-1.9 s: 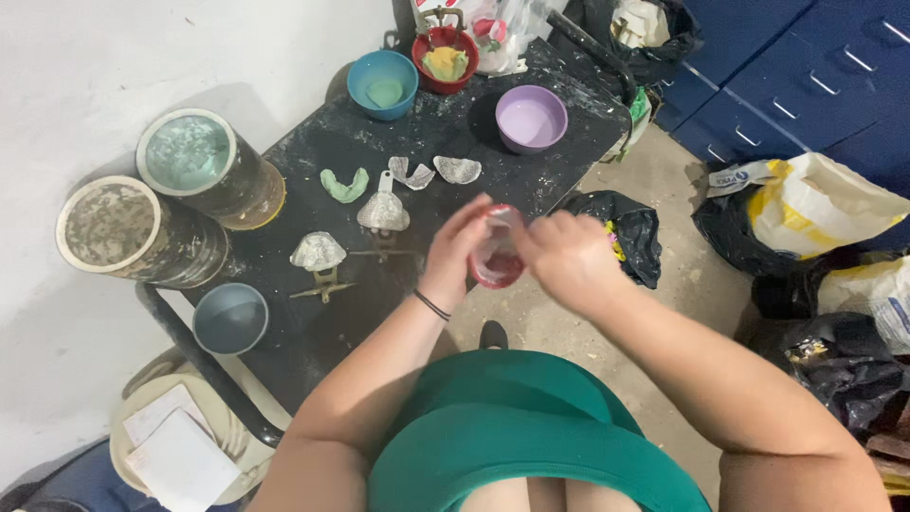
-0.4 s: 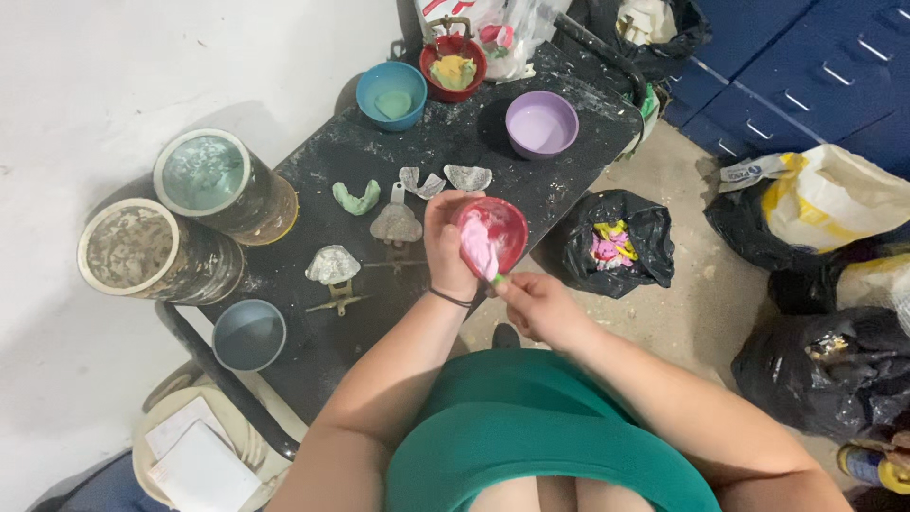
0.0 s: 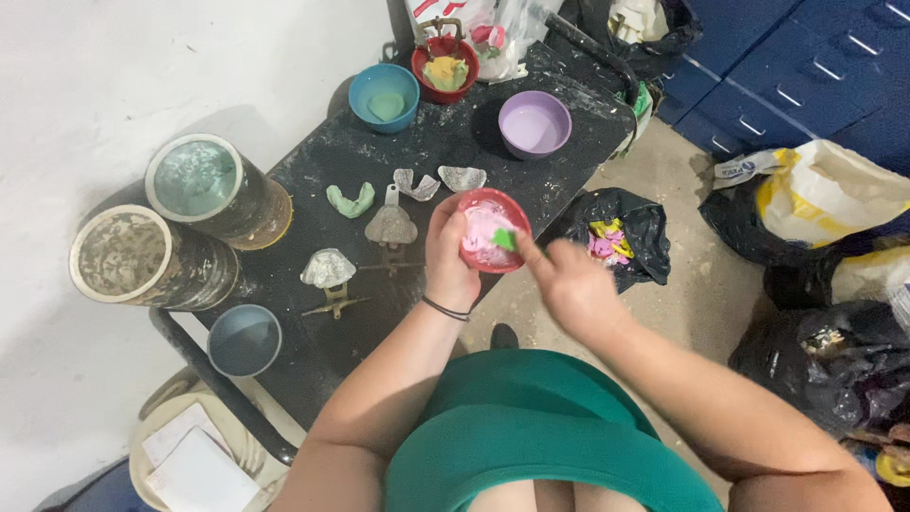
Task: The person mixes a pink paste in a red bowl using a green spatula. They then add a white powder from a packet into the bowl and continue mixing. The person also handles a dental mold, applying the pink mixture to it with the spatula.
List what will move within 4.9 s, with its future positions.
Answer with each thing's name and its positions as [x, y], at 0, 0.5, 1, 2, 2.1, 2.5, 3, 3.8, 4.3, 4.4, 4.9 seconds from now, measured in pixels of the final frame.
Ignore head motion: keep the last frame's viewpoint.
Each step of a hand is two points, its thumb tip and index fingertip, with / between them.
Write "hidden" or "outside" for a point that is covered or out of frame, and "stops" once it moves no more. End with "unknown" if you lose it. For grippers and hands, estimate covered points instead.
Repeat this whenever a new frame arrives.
red mixing bowl: [493, 230] [496, 232] [502, 244] [512, 241] [504, 237] [524, 226] [491, 227] [532, 248] [541, 252] [530, 237] [531, 227]
green spatula: [506, 240] [510, 228] [537, 221] [538, 231] [515, 261] [553, 237] [575, 251] [542, 204] [538, 211] [551, 201] [518, 246]
left hand: [462, 212]/[463, 198] [483, 210]/[478, 188] [489, 235]/[488, 201] [505, 230]/[486, 204] [498, 222]/[475, 200] [485, 209]/[480, 185] [459, 198]/[460, 192] [534, 229]/[520, 204] [525, 224]/[515, 209] [510, 214]/[498, 197] [489, 207]/[503, 176]
right hand: [540, 267]/[523, 239] [540, 251]/[525, 222] [542, 232]/[554, 228] [551, 252]/[544, 227] [520, 280]/[517, 269] [556, 249]/[554, 232] [607, 261]/[593, 246] [574, 194]/[557, 184] [562, 209]/[555, 195] [579, 205]/[574, 194] [560, 261]/[547, 251]

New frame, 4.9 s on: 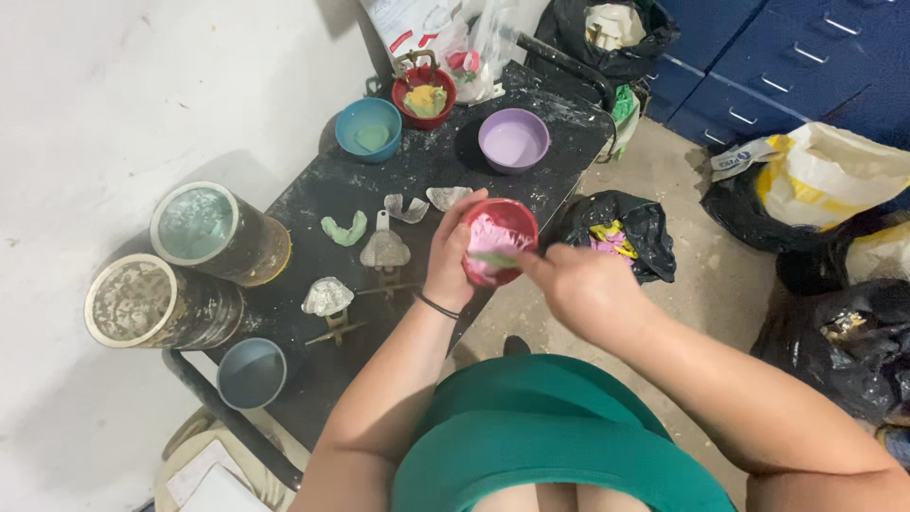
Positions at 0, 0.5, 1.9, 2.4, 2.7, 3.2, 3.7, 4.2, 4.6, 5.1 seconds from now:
red mixing bowl: [499, 242] [497, 235] [480, 251] [469, 270] stops
green spatula: [500, 260] [496, 255] [530, 285] [573, 250] [566, 247] [552, 208] [531, 216] [497, 203] [491, 210] [532, 225]
perforated metal impression tray: [448, 196] [448, 196] [448, 196] [454, 197] [464, 197] [501, 220] [489, 229] [483, 232] [462, 235] [446, 238]
left hand: [469, 225]/[482, 195] [483, 219]/[484, 190] [450, 238]/[457, 223] [459, 215]/[440, 188] [475, 209]/[437, 184] [512, 247]/[486, 179] [510, 255]/[465, 189] [508, 264]/[468, 186] [488, 266]/[458, 199] [466, 273]/[433, 195]
right hand: [541, 271]/[529, 262] [533, 271]/[524, 261] [540, 291]/[524, 288] [580, 257]/[568, 259] [573, 254]/[563, 257] [525, 222]/[537, 217] [502, 224]/[512, 222] [537, 200]/[512, 188] [522, 239]/[510, 212] [570, 242]/[554, 221]

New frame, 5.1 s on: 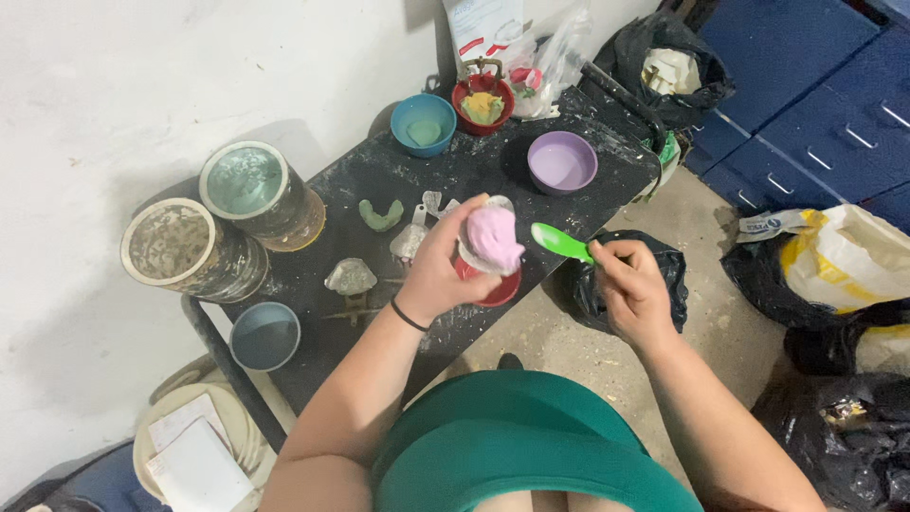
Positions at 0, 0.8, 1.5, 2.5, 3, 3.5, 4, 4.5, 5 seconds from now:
green spatula: [569, 246] [534, 262] [550, 255] [515, 244] [520, 275] stops
perforated metal impression tray: [489, 242] [497, 251] [469, 232] [464, 232] [407, 282] [405, 283] [397, 282] [402, 283] [414, 288]
green dental cast: [424, 131] [424, 131] [424, 131] [424, 131] [424, 131] [419, 115] [413, 98] [408, 79] [478, 109]
left hand: [500, 279]/[483, 198] [511, 282]/[489, 204] [480, 266]/[467, 200] [479, 264]/[464, 202] [424, 317]/[391, 250] [429, 316]/[386, 252] [416, 314]/[382, 251] [427, 314]/[386, 245] [437, 324]/[397, 254]
right hand: [603, 270]/[593, 246] [568, 300]/[557, 270] [589, 287]/[576, 259] [537, 286]/[531, 252] [509, 224]/[497, 220] [429, 124]/[431, 125] [426, 125]/[418, 112] [422, 83]/[400, 63] [473, 102]/[479, 84]

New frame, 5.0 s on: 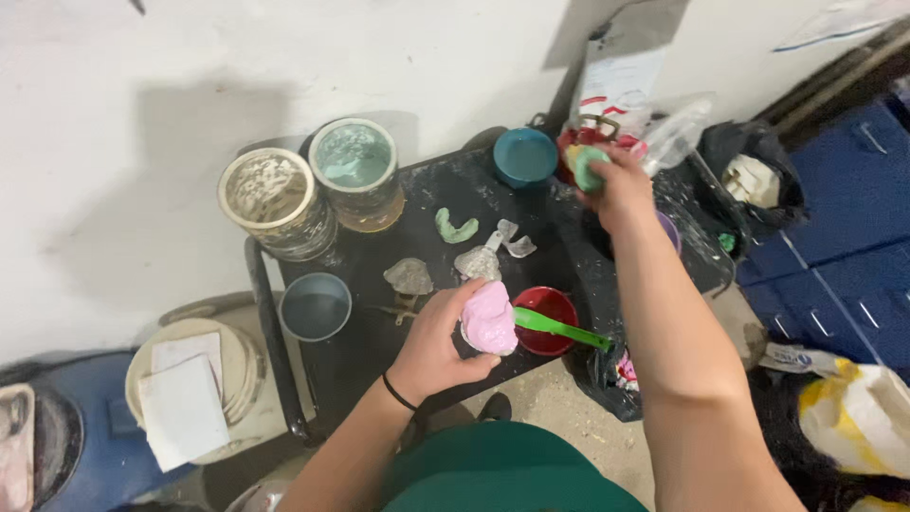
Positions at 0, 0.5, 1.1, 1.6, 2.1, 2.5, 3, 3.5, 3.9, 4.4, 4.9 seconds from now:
perforated metal impression tray: [488, 321] [532, 317] [558, 340] [554, 341] [549, 335] [547, 333] [555, 326] [577, 318] [576, 310] [602, 342] [604, 342]
green dental cast: [589, 168] [746, 346] [783, 418] [762, 397] [638, 356] [577, 353] [579, 340] [603, 332] [591, 331] [603, 369] [605, 368]
left hand: [497, 363]/[482, 282] [527, 361]/[534, 280] [551, 380]/[568, 303] [550, 384]/[562, 300] [546, 375]/[562, 295] [534, 366]/[579, 297] [545, 363]/[590, 297] [575, 379]/[576, 291] [583, 358]/[581, 277] [587, 369]/[608, 324] [585, 367]/[606, 327]
right hand: [587, 159]/[597, 145] [730, 369]/[765, 328] [766, 446]/[800, 398] [756, 432]/[778, 372] [613, 383]/[663, 334] [552, 375]/[586, 328] [553, 365]/[594, 332] [581, 359]/[610, 343] [594, 370]/[586, 343] [595, 373]/[626, 329] [593, 368]/[622, 330]

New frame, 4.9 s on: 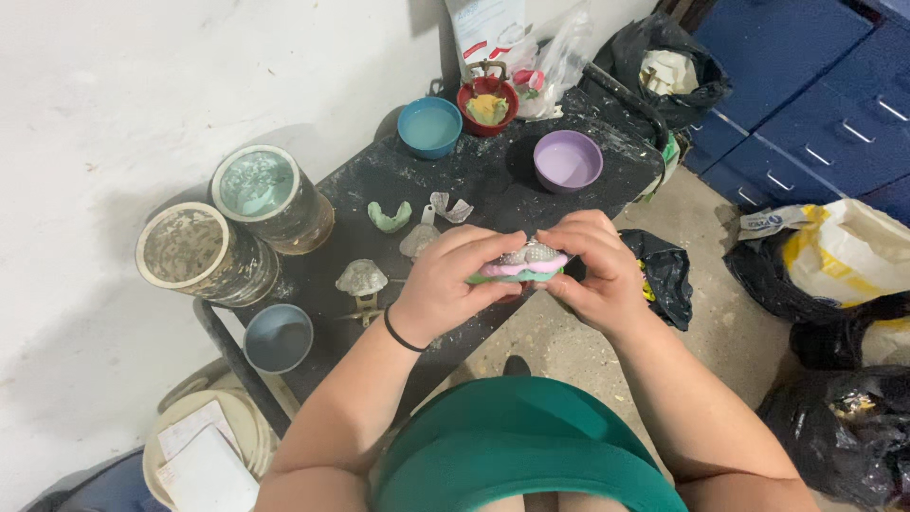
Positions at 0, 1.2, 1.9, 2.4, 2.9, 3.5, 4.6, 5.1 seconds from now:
perforated metal impression tray: [528, 255] [533, 255] [516, 218] [515, 213] [514, 214] [512, 203] [487, 193] [470, 222]
green dental cast: [530, 276] [533, 279] [516, 244] hidden hidden hidden hidden hidden
left hand: [519, 284]/[521, 239] [530, 275]/[527, 237] [520, 249]/[497, 206] [494, 234]/[512, 200] [513, 236]/[501, 199] [492, 228]/[503, 196] [466, 213]/[478, 184] [481, 253]/[441, 216]
right hand: [527, 282]/[540, 238] [537, 278]/[547, 236] [519, 328]/[612, 238] [475, 319]/[549, 246] [533, 323]/[616, 229] [524, 313]/[600, 233] [553, 243]/[532, 207] [589, 221]/[493, 211]

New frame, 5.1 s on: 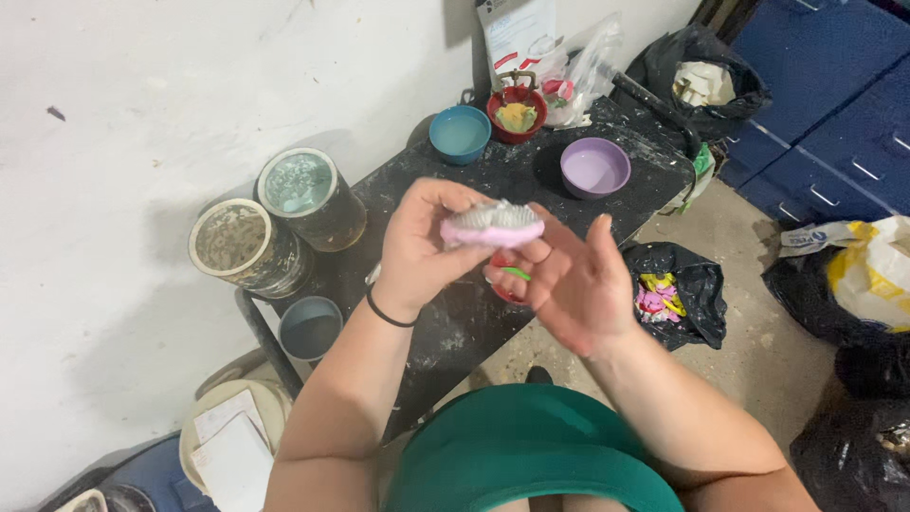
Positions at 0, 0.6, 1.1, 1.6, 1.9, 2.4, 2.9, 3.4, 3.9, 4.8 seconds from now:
perforated metal impression tray: [492, 218] [523, 283] [536, 278] [526, 270] [527, 269] [518, 259] [503, 256] [416, 316] [443, 326] [431, 334]
left hand: [502, 247]/[465, 211] [509, 294]/[512, 304] [530, 291]/[527, 294] [518, 283]/[518, 286] [519, 277]/[517, 280] [518, 254]/[512, 264] [494, 253]/[496, 263] [407, 313]/[413, 319] [442, 324]/[446, 327] [387, 350]/[406, 338]
right hand: [609, 219]/[516, 211] [645, 268]/[604, 148] [604, 172]/[544, 160] [641, 318]/[636, 187] [611, 299]/[590, 171] [580, 330]/[583, 222] [572, 330]/[571, 216] [537, 316]/[559, 253] [532, 333]/[544, 282] [558, 320]/[558, 274]

